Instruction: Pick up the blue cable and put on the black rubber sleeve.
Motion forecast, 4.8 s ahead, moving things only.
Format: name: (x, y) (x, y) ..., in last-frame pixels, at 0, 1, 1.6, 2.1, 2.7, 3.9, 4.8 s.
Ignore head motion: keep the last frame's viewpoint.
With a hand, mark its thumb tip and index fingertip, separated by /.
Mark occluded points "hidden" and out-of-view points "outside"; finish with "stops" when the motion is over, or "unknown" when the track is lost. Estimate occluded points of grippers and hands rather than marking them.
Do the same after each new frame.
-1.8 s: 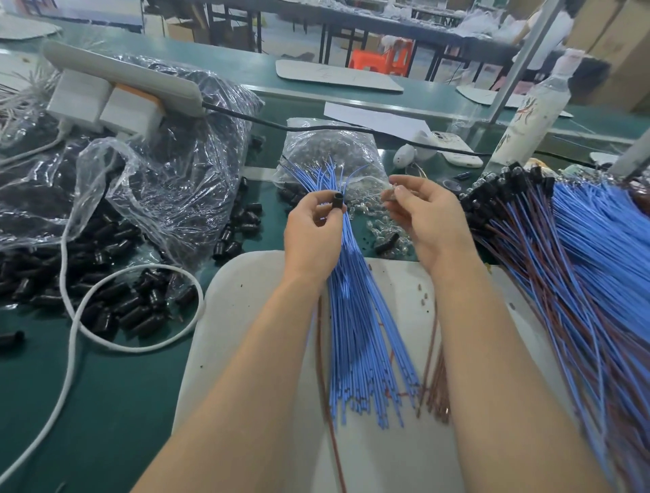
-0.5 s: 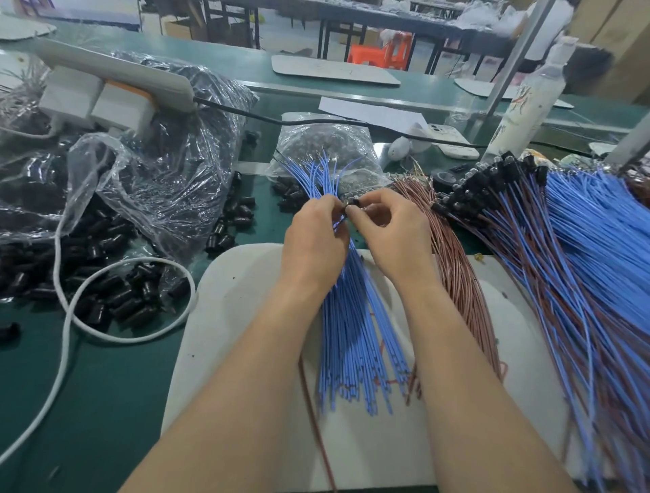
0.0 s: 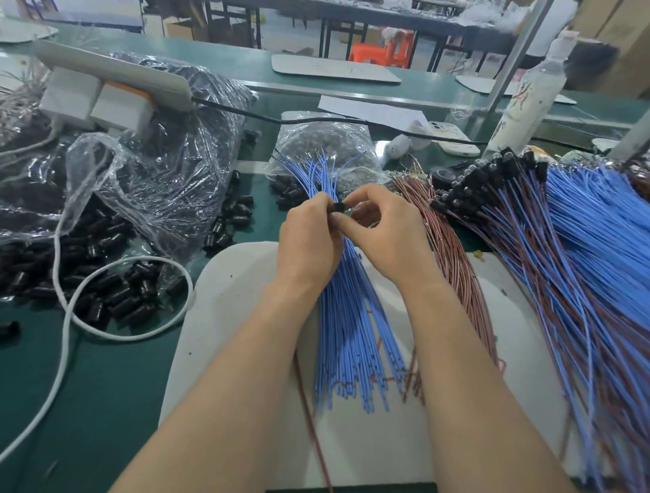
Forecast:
black rubber sleeve: (338, 207) (344, 209) (355, 218) (356, 218) (358, 213) hidden (315, 195)
brown cable: (303, 391) (307, 390) (288, 403) (281, 403) (278, 403) (293, 370) (293, 375)
small metal spring: hidden (353, 205) (364, 214) (363, 213) hidden hidden hidden
left hand: (326, 217)/(330, 219) (338, 211)/(341, 214) (354, 223)/(360, 215) (357, 223)/(361, 218) (359, 219)/(355, 219) (356, 209)/(353, 217) (314, 201)/(317, 189)
right hand: (332, 214)/(342, 207) (361, 205)/(354, 202) (372, 213)/(364, 209) (369, 218)/(361, 208) (366, 203)/(362, 210) (432, 192)/(420, 203) (353, 201)/(356, 189)

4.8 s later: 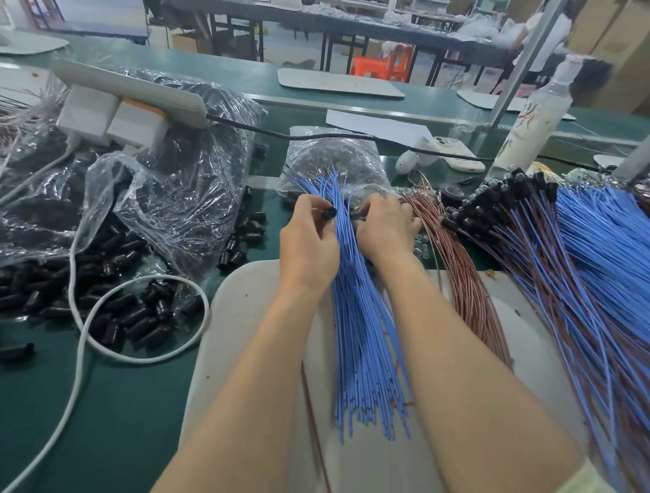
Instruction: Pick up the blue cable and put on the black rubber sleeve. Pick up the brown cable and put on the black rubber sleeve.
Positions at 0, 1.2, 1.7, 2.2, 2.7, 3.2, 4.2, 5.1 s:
black rubber sleeve: (329, 213) (361, 224) (371, 231) (374, 221) outside hidden hidden hidden
brown cable: (308, 396) (299, 439) (286, 456) (286, 455) outside (571, 288) hidden hidden
blue cable: hidden hidden (264, 284) (405, 223) outside (573, 282) hidden hidden
left hand: (328, 219)/(332, 207) (358, 230)/(367, 220) (370, 234)/(369, 230) (377, 227)/(373, 226) outside (573, 246)/(568, 252) (213, 155)/(214, 143) (318, 217)/(318, 217)
right hand: (364, 217)/(367, 205) (378, 219)/(376, 217) (378, 228)/(378, 226) (384, 212)/(381, 213) outside (589, 274)/(589, 273) (244, 219)/(252, 205) (350, 227)/(354, 233)

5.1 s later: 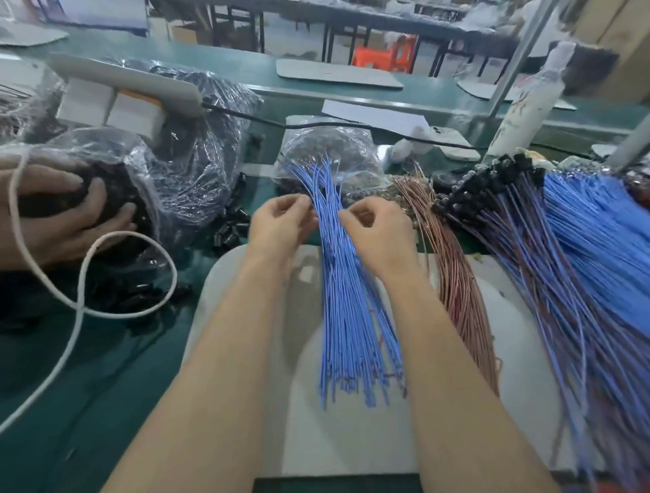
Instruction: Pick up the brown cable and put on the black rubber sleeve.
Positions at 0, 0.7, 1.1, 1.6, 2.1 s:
black rubber sleeve: hidden (318, 197) (322, 201) (327, 207) (331, 211)
blue cable: hidden (362, 230) (450, 175) (440, 172) (438, 166)
left hand: (308, 202)/(308, 202) (323, 199)/(323, 199) (339, 206)/(336, 214) (333, 211)/(328, 205) (337, 216)/(332, 207)
right hand: (339, 211)/(343, 217) (379, 182)/(381, 179) (403, 181)/(402, 181) (402, 174)/(392, 180) (389, 171)/(382, 181)

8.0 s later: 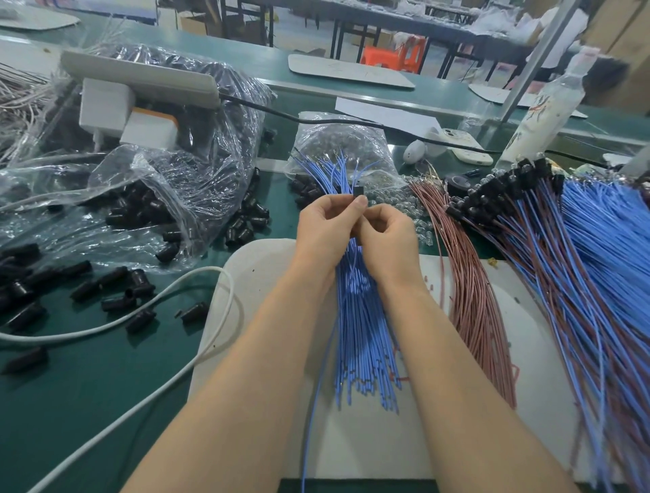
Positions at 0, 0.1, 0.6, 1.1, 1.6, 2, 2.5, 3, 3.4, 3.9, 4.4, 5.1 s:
black rubber sleeve: (359, 191) (358, 192) (337, 189) (365, 199) (397, 211) (408, 229) (380, 213) (363, 204) (366, 214) (368, 219) (367, 216) (372, 193)
blue cable: (318, 381) (319, 386) (327, 366) (311, 339) (342, 359) (347, 360) (322, 356) (302, 345) hidden hidden hidden hidden
brown cable: hidden hidden (446, 283) (433, 317) (424, 205) (460, 189) (487, 185) (494, 177) (516, 171) (491, 182) (435, 192) hidden
left hand: (364, 200)/(360, 201) (362, 201)/(358, 201) (342, 195)/(345, 205) (326, 187)/(331, 195) (394, 222)/(395, 221) (407, 237)/(411, 240) (381, 220)/(383, 222) (366, 212)/(363, 211) (367, 220)/(368, 214) (370, 224)/(374, 217) (368, 221)/(369, 215) (373, 201)/(379, 196)
right hand: (349, 212)/(334, 200) (348, 214)/(333, 203) (340, 217)/(344, 238) (432, 245)/(440, 232) (443, 187)/(448, 181) (468, 186)/(476, 182) (460, 180)/(442, 183) (424, 187)/(420, 185) (437, 180)/(433, 177) (417, 183)/(410, 186) (403, 187)/(384, 197) (382, 183)/(360, 191)

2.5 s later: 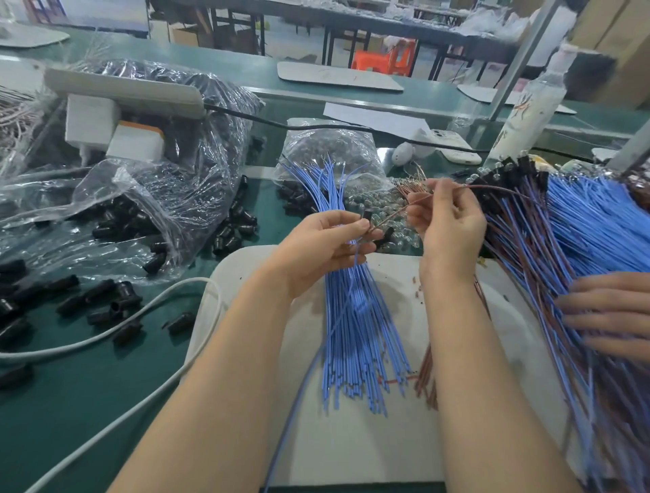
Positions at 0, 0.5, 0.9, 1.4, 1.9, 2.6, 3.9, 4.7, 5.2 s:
black rubber sleeve: (367, 217) (350, 209) (354, 219) (356, 223) (355, 220) (358, 197) hidden hidden hidden
blue cable: (314, 361) (294, 351) hidden hidden hidden hidden hidden hidden hidden
brown cable: (467, 186) (474, 178) (493, 172) (471, 183) (418, 195) hidden hidden hidden hidden
left hand: (368, 223)/(370, 226) (353, 216)/(350, 216) (355, 224)/(356, 218) (358, 227)/(362, 221) (355, 225)/(357, 219) (359, 205)/(365, 200) unknown
right hand: (443, 181)/(426, 185) (409, 190)/(405, 188) (421, 183)/(416, 179) (402, 186)/(395, 189) (388, 191)/(371, 201) (367, 188)/(346, 196) unknown

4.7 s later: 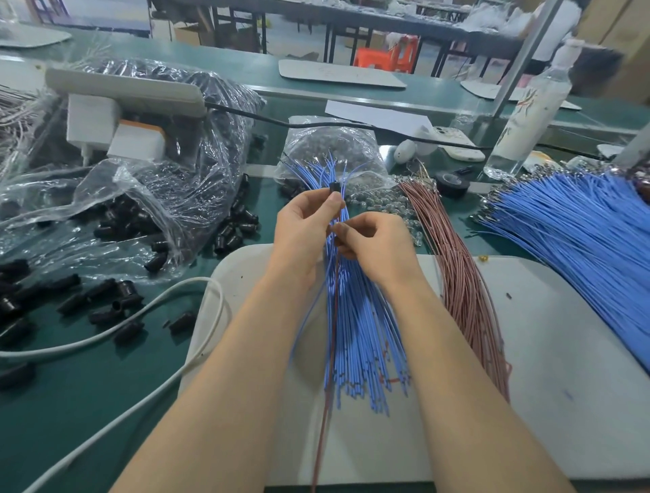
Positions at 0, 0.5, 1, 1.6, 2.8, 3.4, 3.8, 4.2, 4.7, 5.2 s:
black rubber sleeve: hidden hidden hidden (329, 196) (361, 202) (344, 202) (335, 202) (340, 202) (348, 202) (339, 205)
blue cable: hidden hidden hidden hidden (275, 463) (274, 465) (274, 468) (275, 469) (278, 477) (280, 477)
small metal spring: hidden hidden hidden hidden hidden (364, 213) (369, 208) (362, 203) (356, 203) (350, 202)

